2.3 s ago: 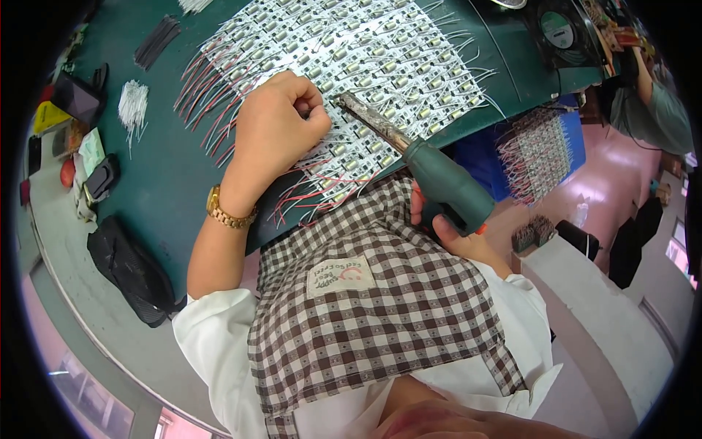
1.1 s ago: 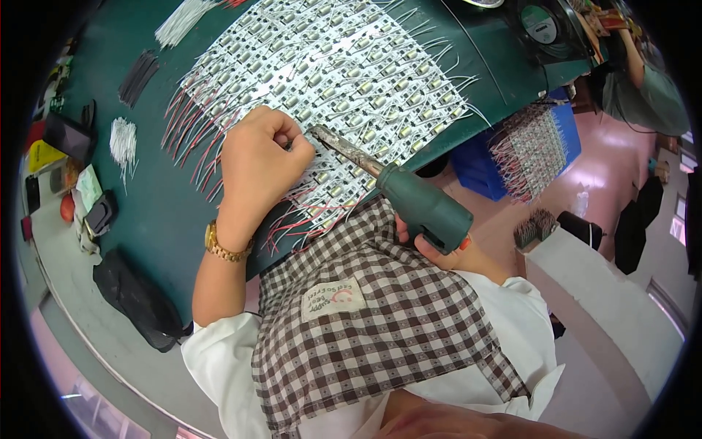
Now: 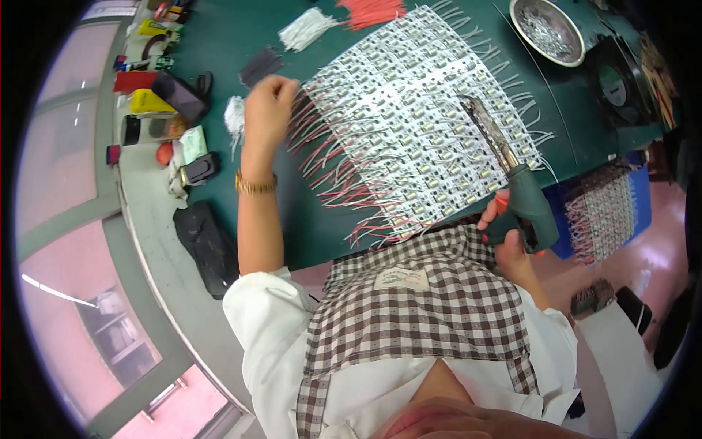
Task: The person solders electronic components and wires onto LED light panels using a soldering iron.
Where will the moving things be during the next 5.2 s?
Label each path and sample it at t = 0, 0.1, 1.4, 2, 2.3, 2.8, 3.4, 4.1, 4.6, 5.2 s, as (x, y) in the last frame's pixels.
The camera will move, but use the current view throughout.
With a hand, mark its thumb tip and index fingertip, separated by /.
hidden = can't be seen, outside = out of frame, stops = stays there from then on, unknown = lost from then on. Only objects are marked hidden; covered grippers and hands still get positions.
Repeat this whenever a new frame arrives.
green soldering gun: (523, 192) (524, 189) (511, 219) (502, 236) (491, 237) (489, 236) (505, 233) (504, 243) (508, 250) (498, 253)
small bunch of black wires: hidden (265, 66) (395, 181) (393, 180) (393, 180) (397, 182) (397, 182) (375, 173) (400, 191) (405, 188)
left hand: (294, 85)/(289, 90) (272, 74)/(266, 74) (407, 174)/(405, 174) (403, 172)/(402, 171) (401, 172)/(398, 171) (405, 175)/(401, 175) (407, 174)/(404, 175) (392, 170)/(388, 169) (415, 184)/(414, 183) (413, 188)/(409, 186)
right hand: (510, 237)/(496, 190) (513, 233)/(496, 190) (494, 260)/(486, 216) (488, 275)/(480, 245) (481, 276)/(476, 263) (477, 279)/(477, 266) (494, 282)/(486, 230) (485, 282)/(481, 258) (495, 288)/(493, 244) (484, 290)/(483, 278)

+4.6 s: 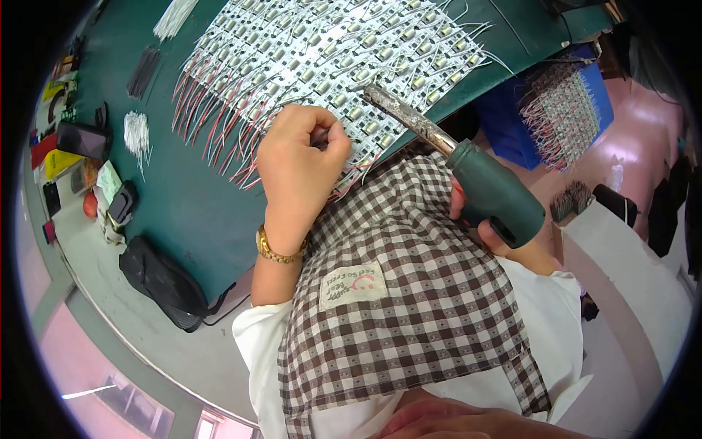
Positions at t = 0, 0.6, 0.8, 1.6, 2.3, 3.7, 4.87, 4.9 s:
green soldering gun: (479, 173) (466, 180) (466, 180) (474, 176) (501, 150) (490, 177) (503, 184) (506, 183)
small bunch of black wires: (320, 140) (325, 135) (326, 135) (324, 132) (330, 122) (343, 146) (342, 140) (343, 138)
left hand: (336, 127)/(333, 125) (336, 132)/(330, 132) (336, 131)/(330, 131) (334, 132)/(329, 131) (337, 125)/(331, 125) (353, 137)/(351, 134) stops
right hand: (477, 225)/(457, 171) (463, 228)/(457, 215) (463, 229)/(457, 215) (474, 232)/(455, 185) (491, 211)/(471, 150) (471, 216)/(470, 179) (478, 221)/(473, 204) (479, 220)/(474, 205)

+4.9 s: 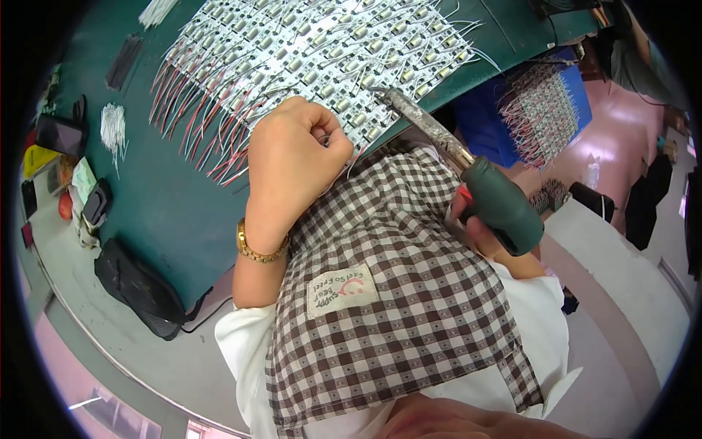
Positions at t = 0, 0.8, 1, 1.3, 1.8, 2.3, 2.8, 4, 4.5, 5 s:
green soldering gun: (490, 189) (488, 158) (486, 163) (477, 170) (485, 214) (474, 215) (471, 219) (650, 131) (583, 10) outside
small bunch of black wires: hidden (124, 65) (127, 62) (260, 147) (341, 167) (342, 161) (339, 158) hidden hidden hidden
left hand: (331, 134)/(327, 134) (137, 70)/(133, 78) (136, 64)/(130, 70) (294, 128)/(289, 121) (354, 150)/(351, 150) (349, 151)/(346, 149) (348, 152)/(342, 150) (354, 164)/(350, 160) (163, 1)/outside outside
right hand: (460, 224)/(456, 209) (471, 198)/(458, 171) (462, 199)/(452, 179) (454, 197)/(445, 161) (460, 243)/(456, 222) (458, 239)/(457, 215) (455, 236)/(453, 214) (615, 93)/(622, 54) (569, 39)/(546, 2) (554, 59)/outside

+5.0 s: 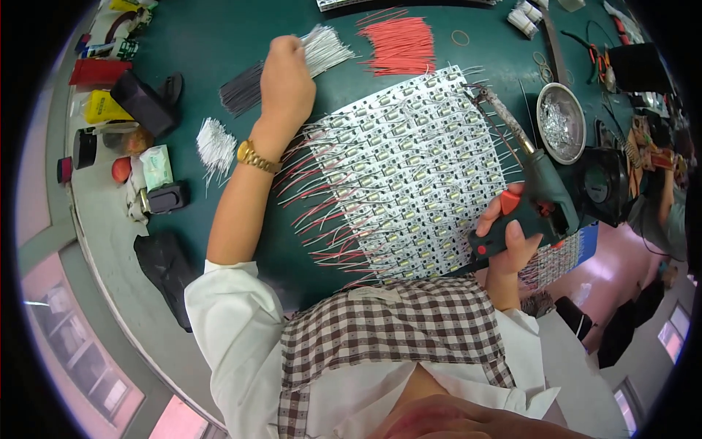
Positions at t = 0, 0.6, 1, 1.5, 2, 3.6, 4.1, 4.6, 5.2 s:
green soldering gun: (542, 184) (523, 188) (514, 192) (506, 194) (503, 198) hidden (570, 97) (486, 141) (473, 174)
small bunch of white wires: (305, 46) (266, 109) (259, 123) (272, 130) (257, 142) (304, 138) (289, 104) (276, 114) (334, 119)
left hand: (304, 52)/(301, 48) (270, 98)/(280, 100) (268, 111)/(266, 102) (288, 119)/(275, 94) (279, 125)/(282, 122) (294, 111)/(307, 115) (295, 100)/(299, 96) (291, 107)/(290, 103) (346, 121)/(341, 120)
right hand: (512, 223)/(513, 181) (491, 232)/(494, 190) (488, 231)/(494, 190) (478, 234)/(484, 193) (474, 231)/(481, 196) unknown

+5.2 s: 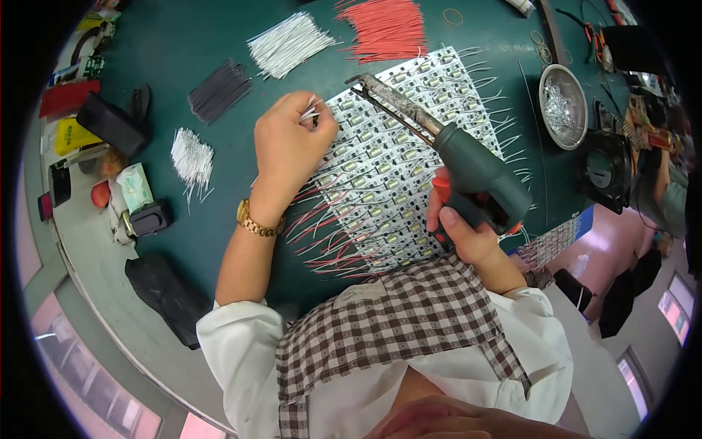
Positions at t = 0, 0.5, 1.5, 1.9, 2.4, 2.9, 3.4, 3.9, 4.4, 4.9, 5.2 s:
green soldering gun: (465, 160) (441, 167) (475, 160) (474, 162) (460, 186) (441, 187) (437, 185) (454, 182) (464, 182) (466, 198) (454, 201)
small bunch of white wires: (310, 112) (314, 112) (316, 108) (261, 104) (325, 125) (327, 126) (325, 124) (328, 123) (314, 128) (342, 143) (337, 142)
left hand: (324, 112)/(319, 111) (327, 115)/(319, 116) (329, 114)/(322, 115) (272, 103)/(263, 99) (337, 131)/(332, 130) (333, 129)/(328, 126) (333, 129)/(328, 124) (333, 129)/(329, 123) (320, 132)/(314, 121) (349, 147)/(344, 138) (349, 145)/(343, 138)
right hand: (438, 214)/(434, 168) (424, 218)/(423, 201) (445, 215)/(443, 171) (447, 214)/(443, 170) (436, 230)/(433, 213) (428, 228)/(424, 205) (423, 227)/(422, 214) (430, 231)/(429, 213) (441, 232)/(438, 193) (442, 244)/(439, 207) (436, 246)/(435, 213)

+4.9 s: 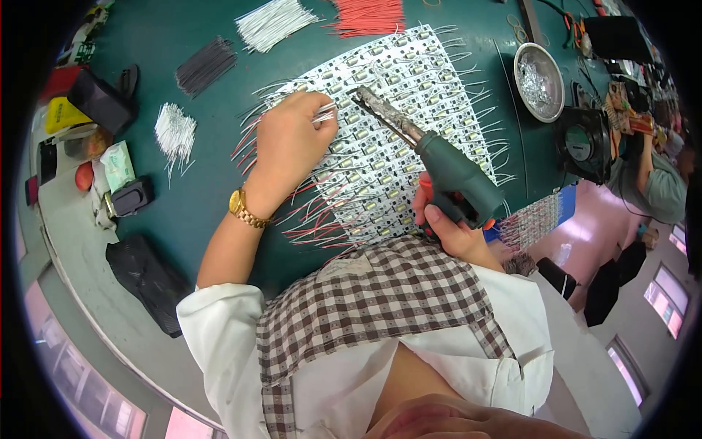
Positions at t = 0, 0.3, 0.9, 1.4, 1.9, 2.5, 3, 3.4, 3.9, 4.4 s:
green soldering gun: (446, 165) (435, 169) (420, 170) (468, 159) (502, 162) (450, 173) (429, 174) (427, 175) (438, 176) (448, 177)
small bunch of white wires: (324, 113) (319, 112) (316, 110) (315, 108) (268, 92) (323, 117) stops
left hand: (330, 116)/(326, 108) (330, 114)/(325, 108) (329, 114)/(323, 110) (327, 114)/(321, 110) (274, 89)/(261, 81) (334, 123)/(329, 120) stops
right hand: (424, 211)/(420, 174) (418, 213)/(416, 181) (408, 216)/(408, 204) (441, 204)/(440, 170) (471, 199)/(474, 168) (431, 216)/(429, 185) (417, 218)/(414, 202) (413, 217)/(412, 202) (418, 219)/(415, 204) (427, 219)/(427, 193)

